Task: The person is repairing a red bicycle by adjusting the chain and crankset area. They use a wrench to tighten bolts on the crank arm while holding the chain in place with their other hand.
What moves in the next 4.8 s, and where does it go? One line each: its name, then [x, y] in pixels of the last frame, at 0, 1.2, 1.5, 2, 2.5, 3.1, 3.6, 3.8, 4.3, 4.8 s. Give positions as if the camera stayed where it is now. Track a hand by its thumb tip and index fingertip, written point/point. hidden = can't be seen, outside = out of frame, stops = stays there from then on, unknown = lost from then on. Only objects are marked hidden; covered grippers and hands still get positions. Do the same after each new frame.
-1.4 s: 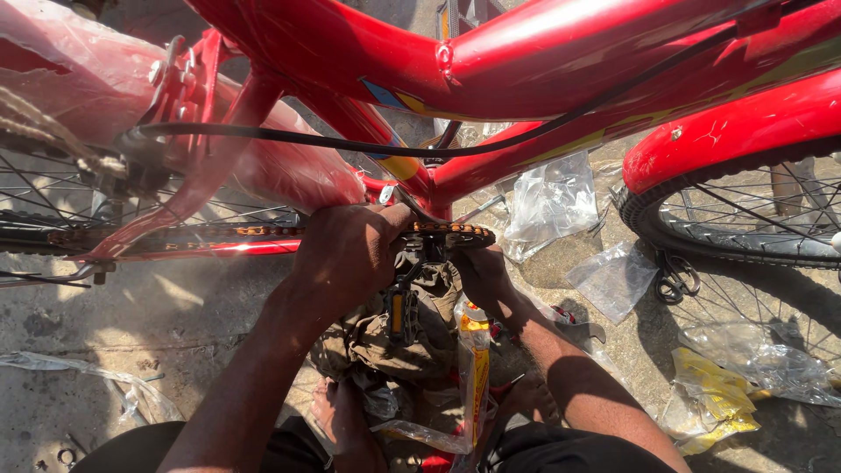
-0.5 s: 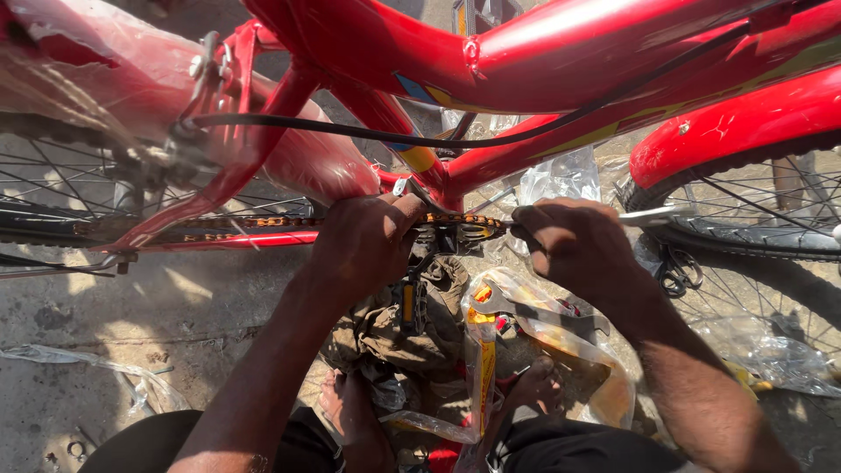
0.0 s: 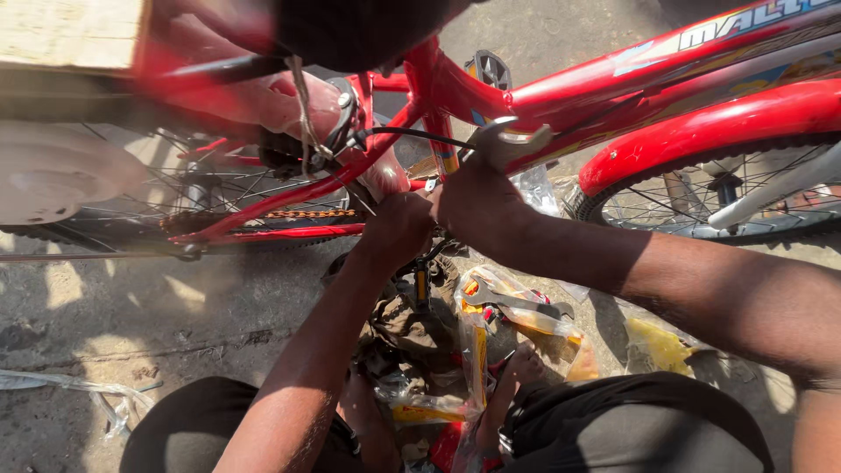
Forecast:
large silver open-ended wrench: [489, 160] [577, 202] [588, 206] [566, 201] [490, 182] [582, 253] [572, 232] [567, 200] [546, 232] [546, 219]
red bicycle: [447, 160] [457, 174] [454, 179] [453, 173] [459, 162] [453, 180] [446, 172] [446, 173] [457, 176] [459, 179]
left hand: [428, 217]/[435, 208] [432, 219]/[439, 194] [429, 210]/[435, 198] [434, 201]/[438, 199] [443, 207]/[440, 202] [435, 211]/[439, 183] [432, 207]/[436, 182] [433, 209]/[438, 175] [441, 206]/[442, 187] [443, 207]/[441, 192]
right hand: [473, 207]/[473, 206] [559, 206]/[563, 214] [571, 204]/[576, 205] [547, 211]/[533, 210] [459, 218]/[462, 214] [567, 263]/[566, 247] [581, 247]/[577, 243] [577, 206]/[576, 213] [566, 242]/[549, 230] [558, 223]/[545, 214]

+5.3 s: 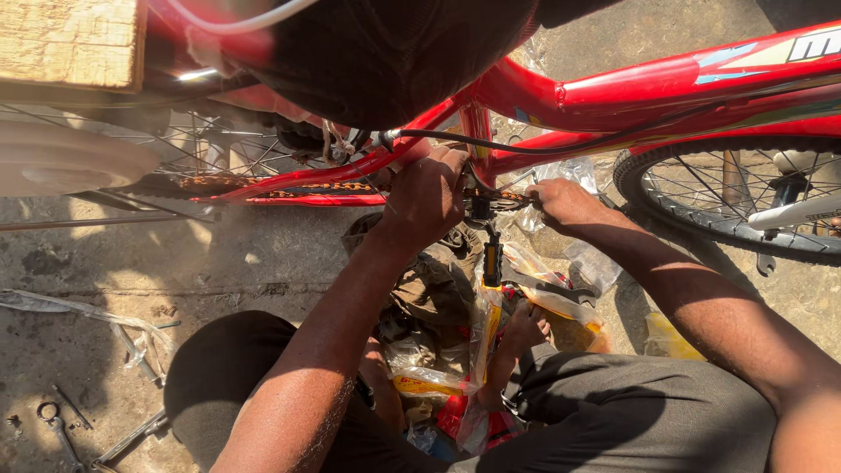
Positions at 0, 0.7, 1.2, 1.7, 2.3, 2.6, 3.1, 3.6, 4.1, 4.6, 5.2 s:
large silver open-ended wrench: [539, 197] [545, 200] [595, 188] [571, 199] [584, 188] [642, 211] [632, 193] [596, 195] [587, 194] [577, 174] [560, 167]
left hand: [462, 183]/[450, 179] [463, 180]/[452, 182] [459, 176]/[453, 174] [457, 184]/[455, 176] [454, 187]/[458, 179] [461, 181]/[461, 173] [450, 173]/[452, 175] [454, 179]/[456, 178] [458, 183]/[468, 175] [452, 186]/[461, 178] [449, 199]/[461, 181]
right hand: [545, 212]/[536, 203] [539, 210]/[545, 210] [588, 202]/[582, 198] [562, 211]/[557, 208] [551, 208]/[553, 203] [640, 234]/[624, 206] [627, 207]/[616, 187] [577, 201]/[566, 195] [573, 204]/[554, 199] [532, 199]/[538, 194] [524, 201]/[522, 187]

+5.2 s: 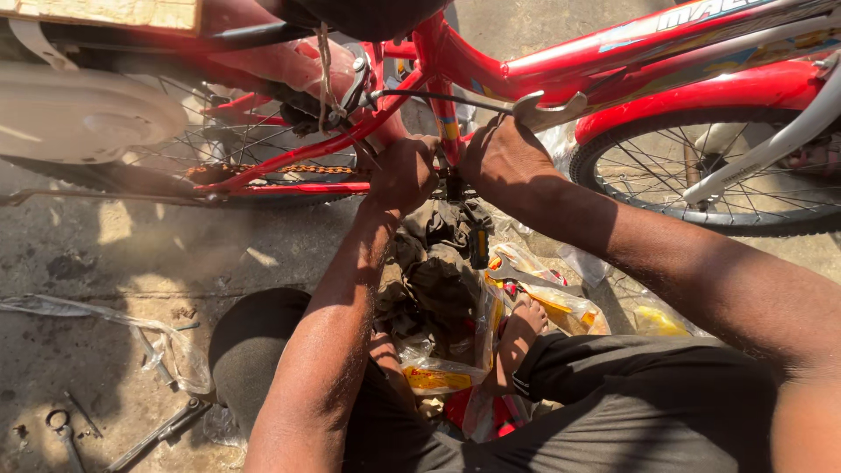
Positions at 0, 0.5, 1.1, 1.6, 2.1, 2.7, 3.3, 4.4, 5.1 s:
large silver open-ended wrench: [519, 129] [548, 159] [567, 188] [487, 208] [474, 209] [456, 222] [467, 213] [534, 163] [491, 201]
red bicycle: [449, 130] [450, 133] [442, 129] [429, 134] [428, 124] [428, 124] [429, 131] [432, 139] [433, 140]
left hand: [431, 169]/[440, 154] [427, 173]/[430, 164] [429, 156]/[427, 155] [440, 142]/[424, 141] [444, 131]/[425, 132] [441, 132]/[428, 131] [442, 136]/[432, 135] [439, 140]/[433, 140] [436, 146]/[433, 143]
right hand: [494, 161]/[490, 150] [521, 166]/[523, 167] [564, 208]/[568, 192] [487, 216]/[483, 208] [470, 218]/[456, 213] [446, 222]/[440, 222] [461, 224]/[462, 222] [500, 173]/[504, 177] [492, 210]/[483, 201]

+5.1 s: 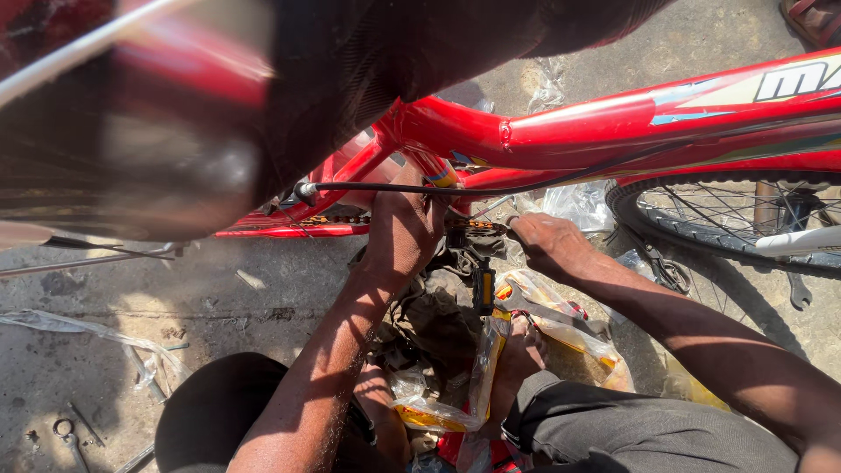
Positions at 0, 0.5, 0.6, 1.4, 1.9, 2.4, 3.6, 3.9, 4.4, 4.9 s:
large silver open-ended wrench: [526, 229] [582, 211] [589, 217] [518, 224] [572, 211] [514, 240] [473, 244] [475, 248] [458, 242] [436, 241]
left hand: [447, 188]/[445, 181] [451, 183]/[443, 188] [451, 182]/[444, 187] [459, 187]/[448, 186] [458, 187]/[444, 182] [461, 190]/[442, 182] [454, 205]/[440, 195] [455, 204]/[440, 193] [453, 192]/[439, 185] [468, 193]/[452, 182]
right hand: [526, 239]/[515, 229] [533, 225]/[535, 224] [560, 227]/[559, 228] [523, 234]/[518, 226] [528, 225]/[533, 227] [520, 255]/[507, 242] [458, 234]/[449, 235] [459, 235]/[448, 229] [446, 257]/[439, 248] [435, 247]/[424, 247]

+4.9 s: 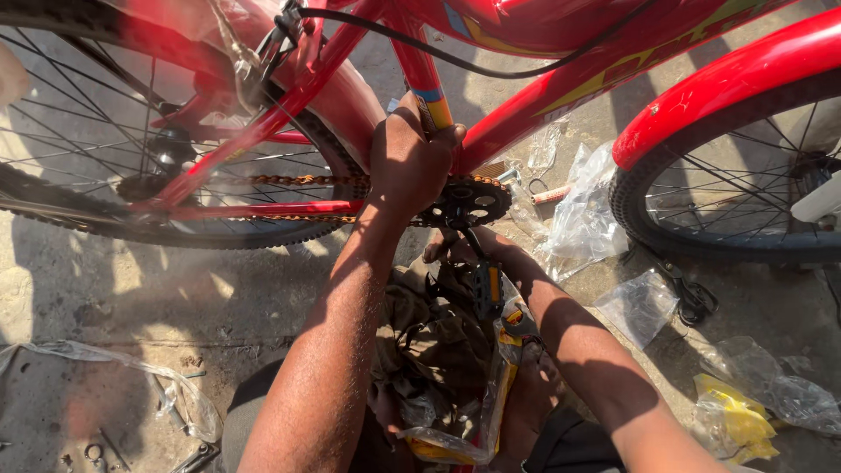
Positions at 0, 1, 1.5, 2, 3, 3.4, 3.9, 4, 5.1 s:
large silver open-ended wrench: [449, 239] [451, 247] [460, 251] [482, 241] [426, 254] [414, 251] [407, 249] [406, 254] [458, 254]
red bicycle: [436, 112] [443, 118] [448, 140] [451, 130] [446, 132] [442, 133] [448, 133] stops
left hand: [460, 125]/[445, 119] [466, 130]/[446, 120] [472, 152]/[449, 130] [473, 148]/[445, 132] [467, 153]/[440, 141] [466, 155]/[440, 147] [469, 159]/[443, 144] [467, 157]/[441, 143] [481, 119]/[464, 125]
right hand: [448, 244]/[437, 247] [426, 241]/[440, 260] [452, 251]/[458, 253] [463, 235]/[473, 239] [404, 248]/[405, 257] [392, 243]/[394, 249] [387, 245]/[386, 255] [385, 246]/[384, 255] [441, 252]/[445, 261]

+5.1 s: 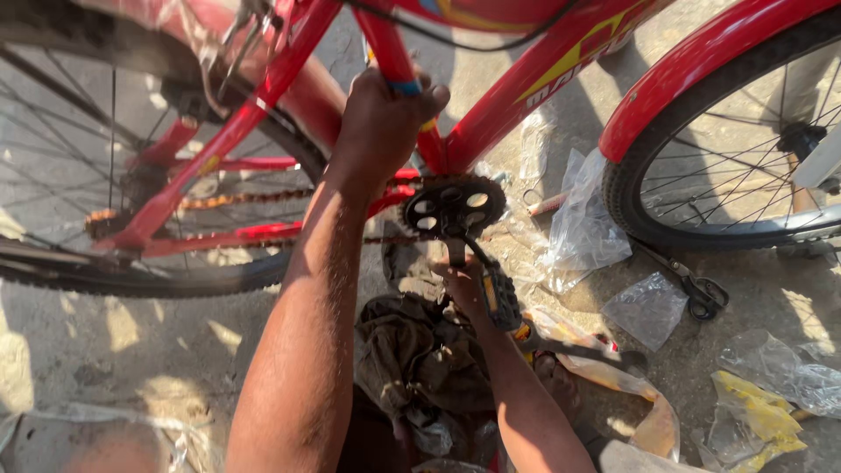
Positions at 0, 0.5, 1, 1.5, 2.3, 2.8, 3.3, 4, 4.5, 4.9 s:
large silver open-ended wrench: [457, 260] [440, 248] [431, 248] [432, 250] [422, 249] [452, 246] [521, 236] [592, 214] [633, 170] [620, 168]
red bicycle: [418, 105] [417, 96] [418, 100] [413, 105] [415, 98] [418, 104] [413, 99] [397, 85] [413, 86] [429, 82]
left hand: [447, 85]/[431, 96] [446, 78]/[430, 84] [445, 84]/[425, 83] [442, 84]/[422, 83] [446, 91]/[430, 91] [448, 101]/[427, 90] [439, 97]/[426, 98] [422, 75]/[413, 64] [440, 70]/[428, 72] [455, 71]/[449, 94]
right hand: [439, 260]/[445, 269] [417, 246]/[431, 249] [409, 239]/[412, 247] [409, 244]/[414, 250] [400, 247]/[404, 257] [430, 247]/[430, 250] [517, 255]/[525, 247] [598, 223]/[599, 217] [653, 176]/[639, 178] [624, 178]/[614, 159]

